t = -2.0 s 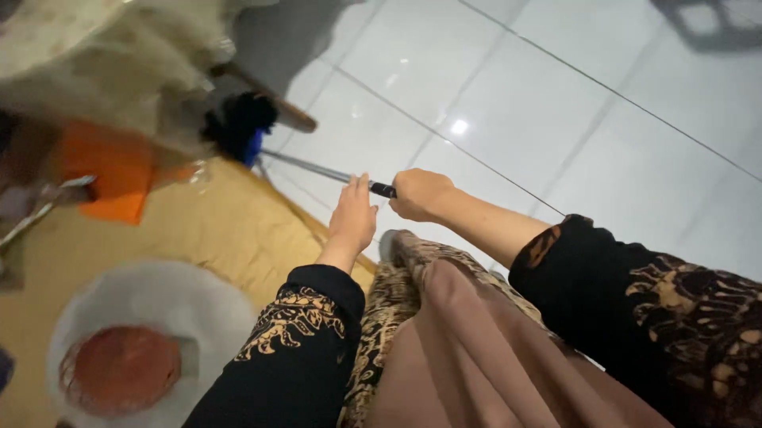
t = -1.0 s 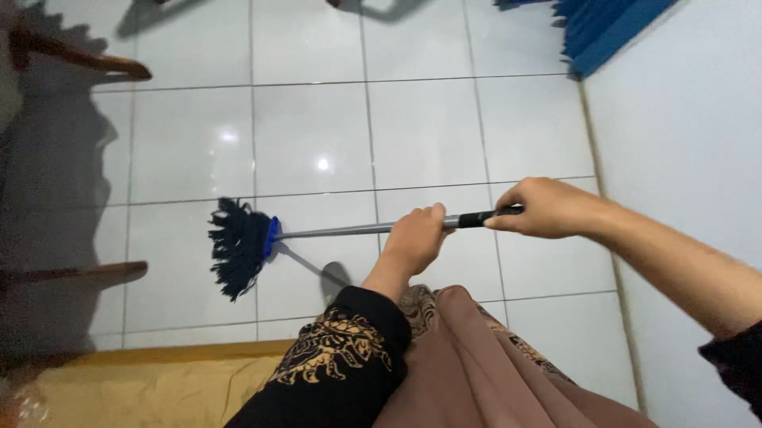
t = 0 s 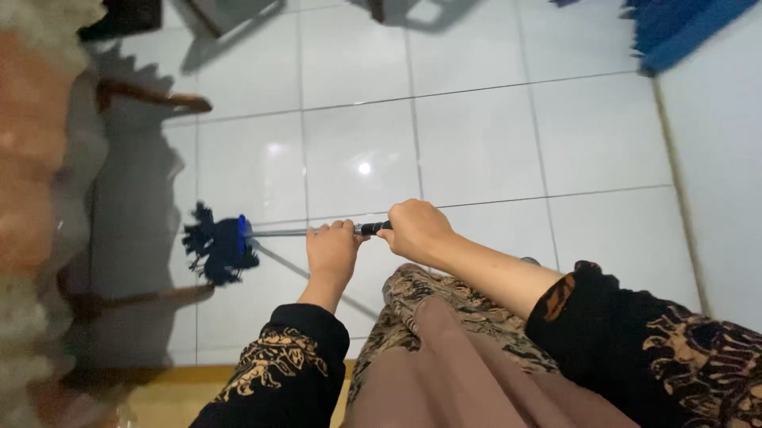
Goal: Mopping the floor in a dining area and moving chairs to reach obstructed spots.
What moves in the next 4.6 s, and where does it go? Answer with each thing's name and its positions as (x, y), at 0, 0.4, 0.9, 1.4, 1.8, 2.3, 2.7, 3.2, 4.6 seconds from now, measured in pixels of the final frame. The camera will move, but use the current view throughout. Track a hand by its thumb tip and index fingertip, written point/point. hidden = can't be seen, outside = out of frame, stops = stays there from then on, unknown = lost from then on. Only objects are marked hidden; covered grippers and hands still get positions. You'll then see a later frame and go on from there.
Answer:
string mop with metal handle: (286, 233) (433, 208) (691, 199) outside outside outside outside outside (573, 179)
left hand: (362, 237)/(347, 233) (489, 217)/(466, 213) (695, 210)/(681, 193) (751, 195)/(742, 180) outside outside outside outside (371, 182)/(354, 174)
right hand: (381, 236)/(403, 237) (530, 216)/(558, 219) outside outside outside outside outside outside (413, 101)/(429, 128)

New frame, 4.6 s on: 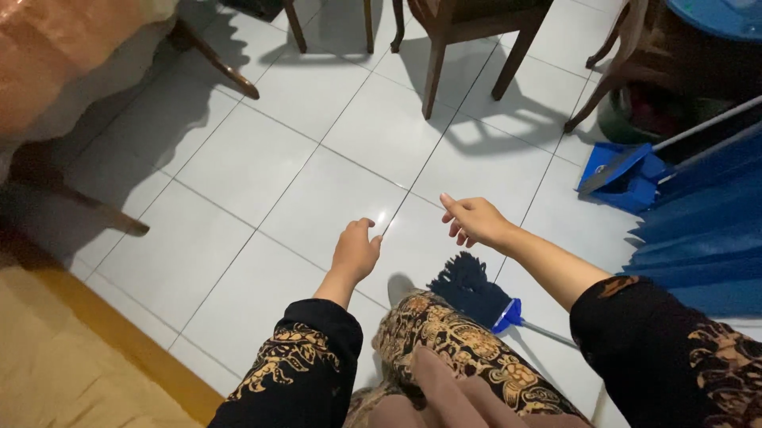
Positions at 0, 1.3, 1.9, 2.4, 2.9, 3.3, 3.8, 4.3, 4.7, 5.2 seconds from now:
wooden chair with arched back: (476, 24) (476, 24) outside outside outside outside outside outside (404, 8) (343, 49)
left hand: (378, 238)/(369, 224) outside outside outside outside outside outside outside outside/(313, 14) (245, 44)/(254, 67)
right hand: (444, 196)/(447, 223) outside/(541, 9) outside outside outside outside outside outside outside outside

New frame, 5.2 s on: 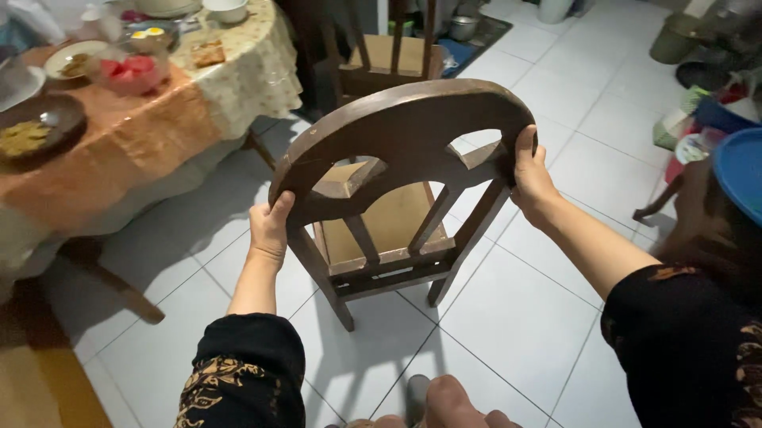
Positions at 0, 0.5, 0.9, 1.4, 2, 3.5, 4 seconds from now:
wooden chair with arched back: (391, 212) (336, 238) (278, 273) (193, 326) (126, 340) (91, 294) (71, 289)
left hand: (289, 194)/(297, 206) (214, 259)/(230, 271) (127, 337)/(146, 358) outside outside outside outside
right hand: (531, 130)/(516, 146) (442, 141)/(439, 148) (342, 155)/(351, 164) (188, 199)/(225, 194) (64, 229)/(125, 216) (15, 198)/(82, 199) outside

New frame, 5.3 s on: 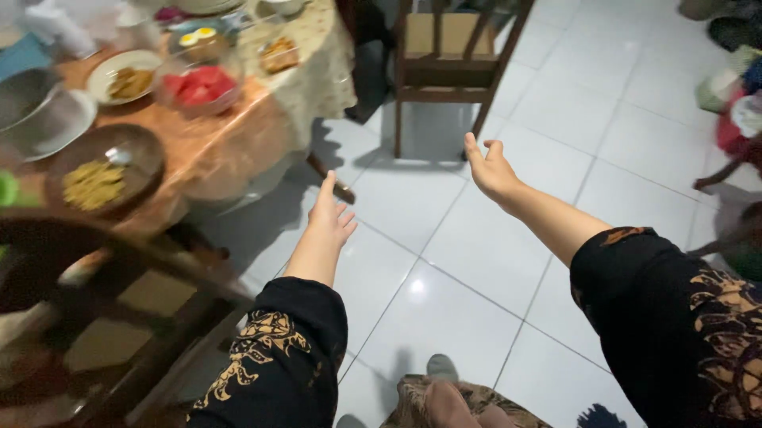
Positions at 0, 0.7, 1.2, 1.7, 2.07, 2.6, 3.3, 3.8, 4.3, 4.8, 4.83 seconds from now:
wooden chair with arched back: (450, 53) (450, 53) (450, 53) (515, 35) (511, 41) (528, 67) (582, 134) (597, 158) (621, 191) (596, 229) (595, 232)
left hand: (331, 173)/(332, 199) (415, 91)/(400, 118) (436, 12)/(417, 55) outside outside (465, 11)/(437, 39) (515, 79)/(486, 111) (527, 106)/(495, 139) (569, 142)/(531, 179) (570, 214)/(539, 261) (572, 220)/(541, 266)
right hand: (467, 137)/(488, 143) (548, 88)/(555, 103) (585, 22)/(586, 47) outside outside/(612, 7) outside/(632, 29) (710, 47)/(695, 71) (733, 69)/(711, 93) outside/(729, 104) (713, 100)/(675, 114) (711, 101)/(672, 115)

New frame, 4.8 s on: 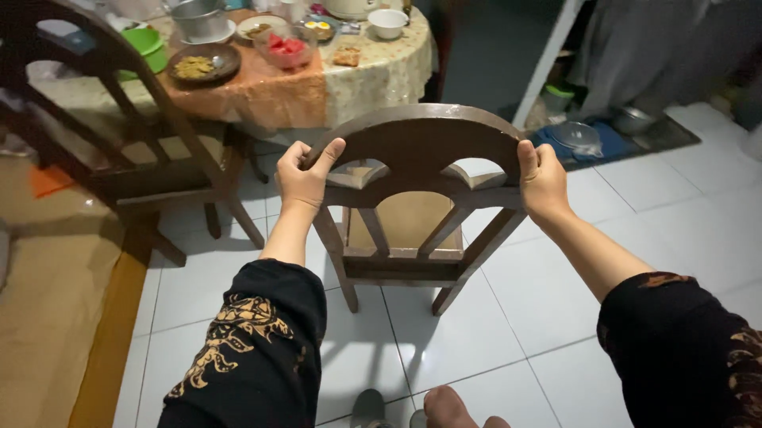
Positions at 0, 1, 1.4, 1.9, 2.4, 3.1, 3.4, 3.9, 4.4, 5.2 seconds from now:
wooden chair with arched back: (407, 212) (339, 192) (315, 161) (303, 130) (290, 99) (290, 89) (296, 91) (285, 75) stops
left hand: (340, 141)/(315, 169) (248, 139)/(205, 185) (220, 103)/(187, 155) (210, 76)/(186, 124) (201, 44)/(179, 94) (208, 22)/(214, 58) (229, 46)/(196, 93) (343, 130)/(310, 154) (436, 221)/(402, 210) outside
right hand: (521, 144)/(527, 167) (431, 85)/(427, 117) (391, 51)/(400, 88) (366, 30)/(381, 70) (342, 2)/(365, 43) (347, 5)/(361, 40) (356, 25)/(377, 53) (428, 183)/(458, 204) (482, 308)/(506, 350) outside

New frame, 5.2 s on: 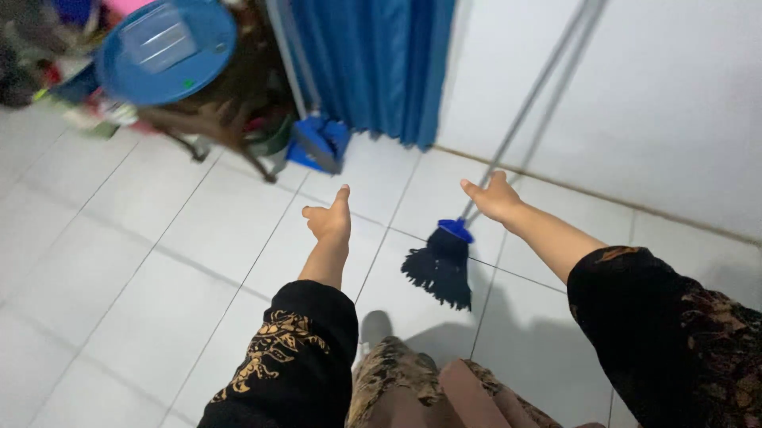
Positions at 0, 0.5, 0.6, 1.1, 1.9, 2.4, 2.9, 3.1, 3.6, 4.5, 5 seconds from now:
string mop with metal handle: (506, 143) (506, 143) (506, 143) (506, 143) (534, 103) (554, 117) (446, 194) (367, 265) (298, 311) (233, 356) (122, 411)
left hand: (348, 189)/(308, 212) (415, 136)/(373, 139) (424, 130)/(385, 130) (489, 116)/(459, 110) (551, 106)/(538, 113) (554, 131)/(539, 131) (453, 200)/(440, 203) (403, 228)/(392, 231) (347, 270)/(335, 275) (288, 322)/(267, 312) (177, 372)/(153, 366)
right hand: (462, 183)/(497, 175) (519, 153)/(556, 146) (523, 139)/(557, 133) (568, 105)/(588, 77) (628, 33)/(608, 19) (617, 57)/(619, 65) (490, 151)/(485, 149) (441, 178)/(437, 178) (374, 256)/(390, 236) (292, 296)/(311, 281) (161, 369)/(182, 347)

